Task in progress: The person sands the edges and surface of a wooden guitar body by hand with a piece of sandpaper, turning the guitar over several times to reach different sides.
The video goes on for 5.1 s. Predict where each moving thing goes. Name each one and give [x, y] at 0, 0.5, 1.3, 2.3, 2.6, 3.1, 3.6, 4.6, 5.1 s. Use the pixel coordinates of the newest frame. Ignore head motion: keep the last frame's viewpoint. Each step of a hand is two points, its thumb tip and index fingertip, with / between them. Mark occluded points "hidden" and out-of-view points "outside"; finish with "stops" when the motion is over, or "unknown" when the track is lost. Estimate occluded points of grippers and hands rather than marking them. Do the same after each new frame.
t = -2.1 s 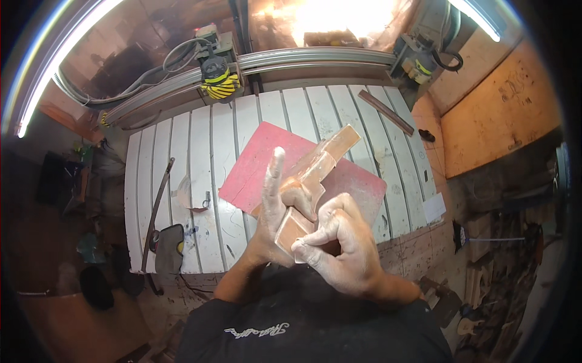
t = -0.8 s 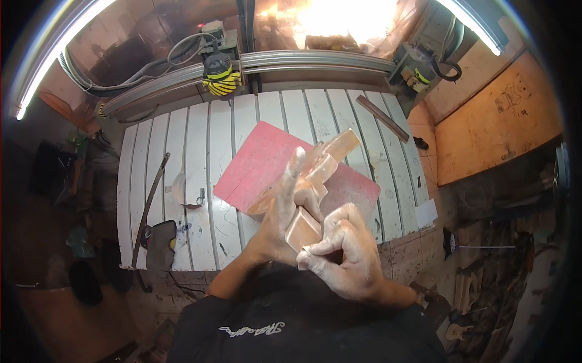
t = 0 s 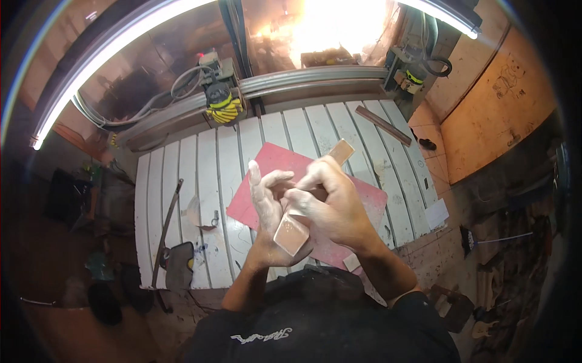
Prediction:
wooden guitar body: [305, 201] [313, 196] [316, 201] [318, 192] [312, 194] [307, 197] [305, 197] [296, 195] [300, 194]
small piece of sandpaper: [291, 207] [330, 228] [301, 222] [305, 220] [311, 233] [324, 260] [316, 260] [308, 236] [292, 247]
left hand: [319, 231]/[250, 164] [320, 237]/[255, 170] [301, 215]/[258, 182] [330, 238]/[277, 198] [341, 248]/[280, 209] [338, 250]/[277, 209] [341, 237]/[264, 177] [324, 221]/[249, 167] [331, 241]/[265, 161]
right hand: [295, 199]/[306, 197] [331, 246]/[329, 221] [325, 245]/[301, 225] [329, 240]/[306, 225] [334, 236]/[314, 224] [344, 260]/[316, 246] [338, 263]/[311, 245] [333, 248]/[308, 230] [329, 255]/[300, 239]

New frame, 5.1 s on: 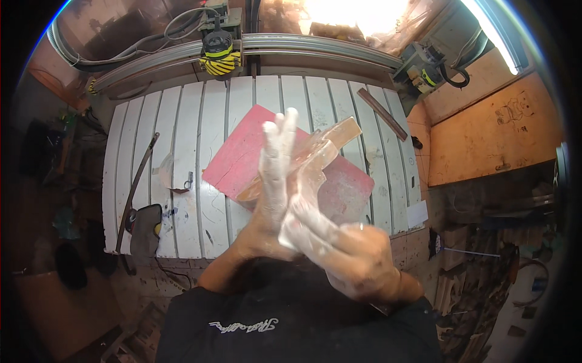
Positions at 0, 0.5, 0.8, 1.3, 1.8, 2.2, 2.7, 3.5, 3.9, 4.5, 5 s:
wooden guitar body: [307, 175] [311, 178] [314, 175] [316, 175] [304, 153] [317, 137] [312, 127] [301, 132] [294, 143] [305, 141] [328, 148]
small piece of sandpaper: [287, 236] [278, 234] [296, 251] [282, 236] [318, 155] [279, 146] [289, 125] [253, 152] [289, 107] [271, 177] [294, 192]
left hand: [333, 236]/[269, 126] [332, 202]/[277, 131] [331, 206]/[262, 124] [327, 209]/[269, 122] [300, 191]/[242, 99] [202, 157]/[266, 134] [211, 146]/[265, 126] [211, 148]/[249, 130] [215, 153]/[251, 136] [205, 179]/[260, 143] [242, 226]/[291, 144]
right hand: [327, 250]/[299, 229] [323, 259]/[295, 236] [328, 260]/[302, 242] [317, 243]/[290, 213] [337, 201]/[323, 160] [297, 196]/[281, 157] [292, 185]/[287, 139] [272, 198]/[263, 156] [292, 154]/[290, 108] [294, 198]/[277, 163] [320, 221]/[305, 189]

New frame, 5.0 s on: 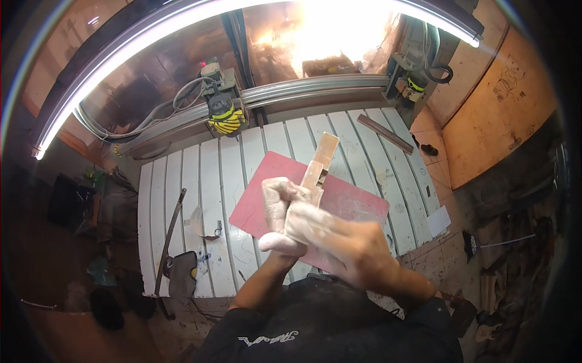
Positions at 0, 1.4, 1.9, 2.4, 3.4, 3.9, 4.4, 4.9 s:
wooden guitar body: [312, 184] [296, 184] [282, 183] [294, 194] [298, 199] [306, 197] [309, 200] [312, 200]
small piece of sandpaper: [292, 223] [321, 219] [303, 209] [312, 231] [308, 226] [308, 228] [305, 231] [302, 242]
left hand: [251, 251]/[287, 186] [224, 229]/[271, 176] [202, 214]/[253, 167] [227, 243]/[283, 185] [272, 274]/[281, 193] [293, 256]/[288, 191] [281, 270]/[293, 191] [281, 272]/[301, 190]
right hand: [319, 244]/[297, 220] [334, 233]/[316, 215] [327, 233]/[305, 216] [323, 245]/[316, 224] [299, 240]/[313, 229] [299, 236]/[314, 234] [300, 239]/[315, 237] [299, 249]/[311, 248]

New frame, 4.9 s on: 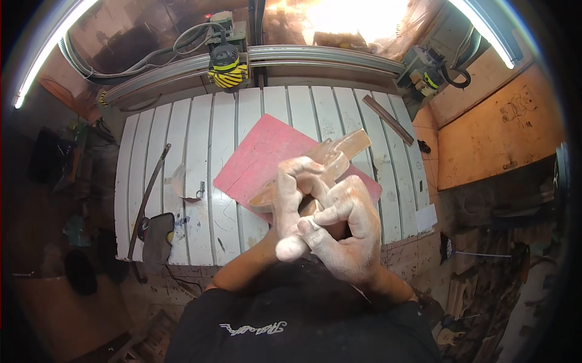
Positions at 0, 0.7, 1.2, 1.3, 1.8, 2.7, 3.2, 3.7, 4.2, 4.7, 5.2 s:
wooden guitar body: [328, 172] [320, 177] [321, 178] [320, 174] [326, 173] [325, 179] [319, 170] [322, 170] [319, 169] [324, 168] [316, 174]
small piece of sandpaper: [309, 221] [315, 218] [313, 220] [308, 202] [301, 215] [304, 237] [306, 193] [312, 183] [313, 179] [314, 184] [324, 155]
left hand: [288, 258]/[310, 159] [256, 257]/[294, 154] [259, 257]/[298, 155] [259, 252]/[297, 154] [251, 254]/[297, 155] [238, 250]/[293, 156] [219, 230]/[279, 144] [231, 239]/[284, 145] [231, 237]/[282, 144] [229, 232]/[277, 138] [221, 237]/[262, 132]
right hand: [303, 228]/[320, 229] [310, 215]/[328, 218] [311, 215]/[327, 217] [308, 212]/[324, 213] [299, 222]/[316, 222] [299, 235]/[316, 236] [305, 207]/[320, 209] [307, 196]/[326, 202] [307, 188]/[324, 194] [308, 204]/[326, 209] [328, 161]/[339, 168]

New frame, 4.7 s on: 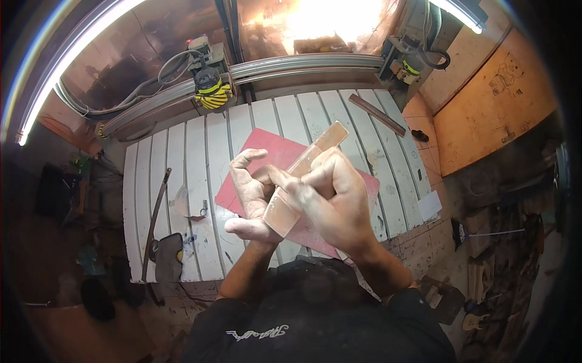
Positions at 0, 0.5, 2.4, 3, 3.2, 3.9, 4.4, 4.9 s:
wooden guitar body: [302, 169] [296, 176] [304, 188] [310, 193] [310, 194] [311, 197] [314, 197] [307, 193]
small piece of sandpaper: [293, 185] [304, 157] [319, 210] [296, 205] [292, 210] [293, 216] [300, 213] [305, 213]
left hand: [218, 235]/[259, 148] [213, 241]/[246, 144] [271, 260]/[248, 201] [303, 283]/[273, 231] [304, 285]/[275, 233] [303, 290]/[274, 240] [304, 290]/[276, 241] [305, 284]/[277, 237]
right hand: [289, 204]/[308, 207] [308, 163]/[320, 168] [326, 225]/[326, 209] [317, 251]/[292, 229] [316, 248]/[296, 226] [319, 247]/[298, 226] [314, 247]/[300, 225] [321, 245]/[303, 224]

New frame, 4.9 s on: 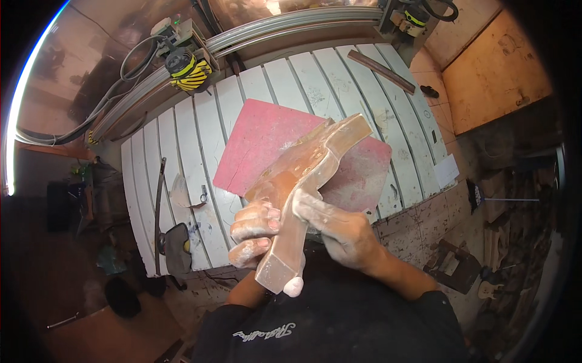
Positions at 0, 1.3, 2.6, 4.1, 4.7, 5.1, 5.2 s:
wooden guitar body: [295, 183] [268, 186] [183, 208] [189, 200] [193, 190] [193, 193] [194, 194]
small piece of sandpaper: [298, 202] [283, 179] hidden hidden hidden hidden hidden
left hand: [299, 293]/[262, 241] [270, 252]/[239, 198] [146, 195]/[150, 196] [160, 192]/[138, 195] [155, 185]/[151, 180] [136, 190]/[128, 188] [125, 195]/[121, 191]
right hand: [322, 237]/[295, 219] [314, 204]/[288, 180] [251, 224]/[238, 195] [264, 215]/[254, 185] [273, 204]/[265, 172] [276, 201]/[269, 170] [280, 202]/[270, 172]

